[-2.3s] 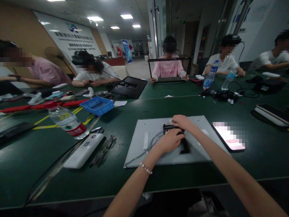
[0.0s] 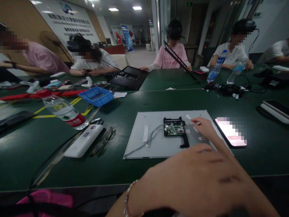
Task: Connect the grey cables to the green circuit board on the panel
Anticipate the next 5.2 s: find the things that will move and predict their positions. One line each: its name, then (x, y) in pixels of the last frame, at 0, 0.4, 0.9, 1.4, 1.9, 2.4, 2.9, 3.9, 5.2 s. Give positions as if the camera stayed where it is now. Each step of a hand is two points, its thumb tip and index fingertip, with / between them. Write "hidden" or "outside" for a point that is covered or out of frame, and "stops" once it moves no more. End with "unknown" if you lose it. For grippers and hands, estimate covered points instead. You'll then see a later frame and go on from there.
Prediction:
short white tape piece: (189, 118) (187, 116) (187, 115) (187, 115) (187, 115) (187, 115) (187, 115) (173, 117) (173, 117)
right hand: (194, 123)/(191, 121) (190, 119)/(188, 117) (189, 118)/(186, 113) (188, 117)/(185, 113) (188, 131)/(187, 127) (191, 129)/(189, 129) (193, 121)/(190, 118) (174, 115)/(173, 116) (175, 118)/(173, 118)

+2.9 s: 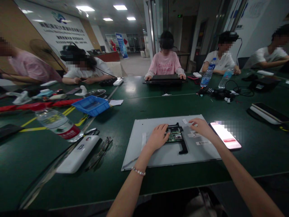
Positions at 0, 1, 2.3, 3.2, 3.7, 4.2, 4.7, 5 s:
short white tape piece: (185, 121) (172, 124) stops
right hand: (191, 126)/(188, 123) (173, 122)/(171, 122) (174, 124)/(172, 125) (177, 122)/(175, 123) (173, 126)/(171, 126) stops

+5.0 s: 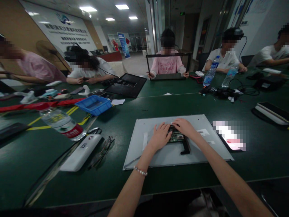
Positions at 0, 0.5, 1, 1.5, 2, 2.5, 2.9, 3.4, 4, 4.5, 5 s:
short white tape piece: (192, 136) (192, 136) (192, 136) (187, 135) (186, 136) (187, 136) (186, 136) hidden hidden hidden hidden
left hand: (171, 133)/(172, 126) (171, 133)/(172, 125) (171, 133)/(172, 126) (171, 132)/(172, 125) (182, 141)/(186, 136) (183, 143)/(187, 137) (183, 142)/(187, 136) (182, 142)/(186, 139) stops
right hand: (174, 124)/(172, 125) (195, 133)/(193, 130) (194, 136)/(192, 136) (189, 134)/(186, 134) (188, 136)/(185, 136) (188, 135)/(186, 135) (188, 135)/(186, 135) (188, 137)/(186, 135) (187, 130)/(184, 128) (174, 125)/(173, 126) (175, 125)/(173, 126)

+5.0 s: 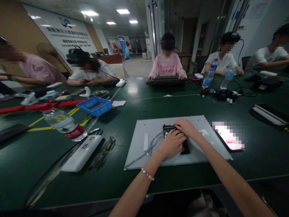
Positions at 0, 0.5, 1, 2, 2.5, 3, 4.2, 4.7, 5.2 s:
left hand: (183, 144)/(187, 140) (184, 144)/(187, 139) (184, 142)/(188, 136) (169, 133)/(167, 123) unknown
right hand: (175, 125)/(174, 126) (176, 124)/(174, 125) (183, 120)/(181, 120) (178, 126)/(175, 126) (176, 124)/(175, 126) (182, 123)/(179, 123) (187, 136)/(185, 136) stops

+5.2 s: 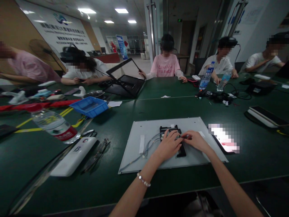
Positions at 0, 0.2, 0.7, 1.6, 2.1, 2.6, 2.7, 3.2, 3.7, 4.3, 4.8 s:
long white tape strip: (142, 144) (142, 144) (142, 144) (143, 144) (138, 136) (147, 146) (148, 146) (148, 146) (148, 146) (149, 148) (147, 145)
left hand: (181, 144)/(183, 141) (181, 145)/(183, 141) (164, 131)/(166, 125) (143, 136)/(146, 135) (142, 135)/(143, 134) (144, 139)/(145, 135) (143, 139)/(144, 133) (148, 149)/(148, 144) (149, 149)/(146, 141) (151, 151)/(147, 142) (149, 146)/(148, 139)
right hand: (184, 140)/(181, 137) (184, 139)/(181, 137) (185, 137)/(182, 137) (186, 136)/(183, 136) (186, 131)/(183, 128) (154, 161)/(150, 154) (152, 162)/(150, 155) (151, 170)/(149, 156) (148, 185)/(150, 159) (177, 146)/(172, 142) (186, 136)/(183, 134)

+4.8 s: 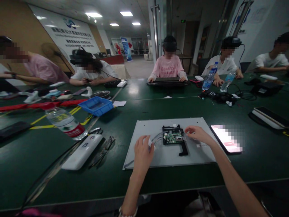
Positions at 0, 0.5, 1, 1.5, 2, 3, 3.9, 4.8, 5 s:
left hand: (152, 144)/(151, 137) (153, 149)/(157, 146) (151, 148)/(155, 145) (150, 148)/(153, 145) (153, 147)/(154, 142) (157, 148)/(157, 146) (153, 147)/(153, 145) (181, 141)/(185, 140) (181, 142)/(185, 140)
right hand: (188, 135)/(185, 132) (187, 139)/(184, 136) (187, 141)/(185, 138) (188, 135)/(187, 134) (189, 134)/(188, 134) (189, 134)/(187, 134) (186, 136)/(184, 136) stops

